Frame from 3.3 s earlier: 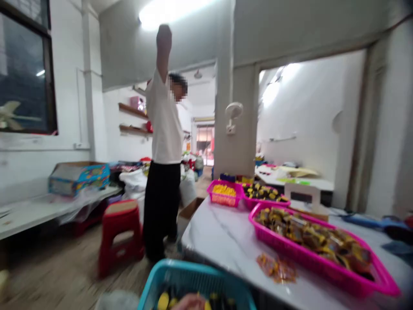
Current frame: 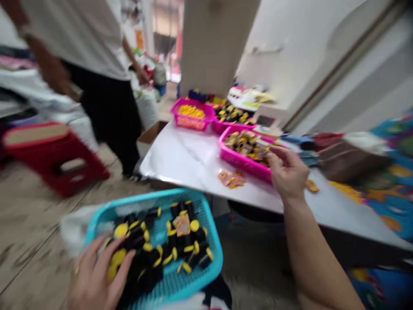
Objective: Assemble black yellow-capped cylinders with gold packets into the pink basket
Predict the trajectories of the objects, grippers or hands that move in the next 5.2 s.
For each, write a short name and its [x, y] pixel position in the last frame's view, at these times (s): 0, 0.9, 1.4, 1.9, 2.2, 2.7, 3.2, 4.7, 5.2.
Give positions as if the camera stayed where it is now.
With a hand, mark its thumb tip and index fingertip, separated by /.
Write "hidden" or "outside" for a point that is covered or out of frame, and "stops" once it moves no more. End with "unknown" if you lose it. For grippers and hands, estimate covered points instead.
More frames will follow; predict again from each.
small stack of gold packets: [183, 225] [168, 237] [154, 257] [161, 248] [163, 240] [163, 240] [161, 241] hidden hidden
gold packet sleeve: hidden hidden hidden hidden [153, 248] [152, 251] [149, 256] [136, 254] [126, 264]
left hand: [132, 255]/[126, 241] [154, 246]/[156, 240] [151, 243]/[153, 244] [145, 248]/[146, 246] [145, 254]/[152, 252] [145, 258]/[150, 257] [144, 258]/[149, 257] [130, 249]/[133, 251] [138, 263]/[144, 253]
right hand: [265, 155]/[266, 147] [170, 228]/[171, 231] [155, 244]/[156, 241] [164, 238]/[161, 245] [158, 246]/[155, 250] [156, 253]/[156, 263] [150, 261]/[154, 276] [146, 265]/[147, 253] [147, 269]/[143, 251]

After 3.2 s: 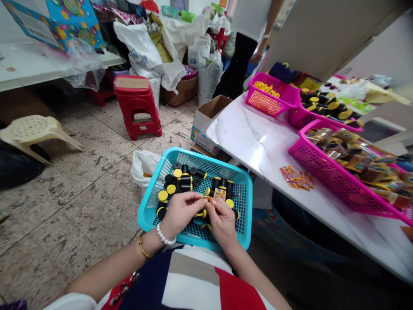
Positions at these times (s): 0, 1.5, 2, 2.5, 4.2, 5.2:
small stack of gold packets: [220, 195] hidden hidden hidden [227, 200] [221, 197]
gold packet sleeve: [208, 200] [197, 193] [195, 195] [209, 201] hidden hidden
black yellow-capped cylinder: hidden [208, 198] [204, 198] [210, 202] [346, 143] [346, 143]
left hand: [207, 199]/[206, 200] [194, 188]/[196, 190] [208, 198]/[207, 195] [210, 198]/[211, 196] [209, 206]/[211, 208] [202, 207]/[200, 200]
right hand: [208, 204]/[207, 215] [208, 204]/[210, 196] [209, 207]/[209, 193] [217, 209]/[213, 198] [381, 145]/[399, 137] [224, 195]/[225, 196]

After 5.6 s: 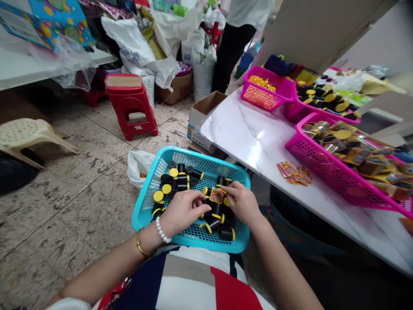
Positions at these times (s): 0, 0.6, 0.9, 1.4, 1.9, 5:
gold packet sleeve: hidden [203, 197] [204, 198] [199, 197] [189, 186] [212, 193]
left hand: [210, 207]/[209, 202] [204, 194]/[199, 198] [195, 191]/[195, 194] [197, 198]/[197, 198] [185, 185]/[186, 185] [219, 188]/[216, 195]
right hand: [228, 191]/[220, 188] [205, 193]/[202, 197] [208, 192]/[206, 206] [200, 201]/[200, 210] [203, 179]/[200, 172] [219, 195]/[219, 195]

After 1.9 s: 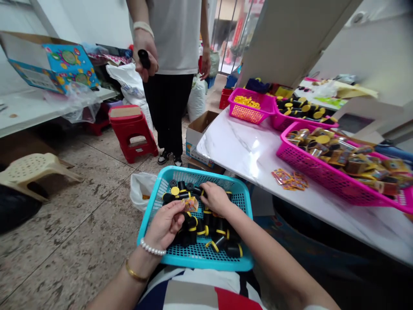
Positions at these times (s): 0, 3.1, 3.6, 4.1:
gold packet sleeve: [191, 204] [213, 208] [214, 204] [214, 199]
black yellow-capped cylinder: [201, 191] hidden hidden [221, 208]
left hand: [186, 203]/[187, 203] [218, 203]/[217, 210] unknown
right hand: [204, 195]/[200, 189] [220, 210]/[220, 210] unknown

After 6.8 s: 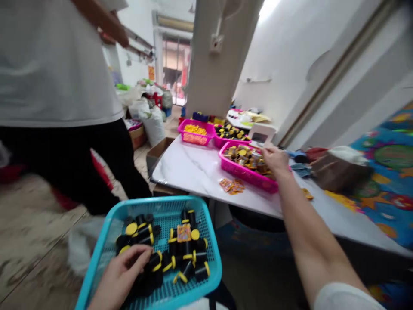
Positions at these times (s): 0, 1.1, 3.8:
left hand: [153, 251]/[154, 252] [90, 105]/[92, 117] [168, 236]/[167, 241]
right hand: [262, 147]/[261, 148] [54, 81]/[75, 98] [170, 236]/[167, 232]

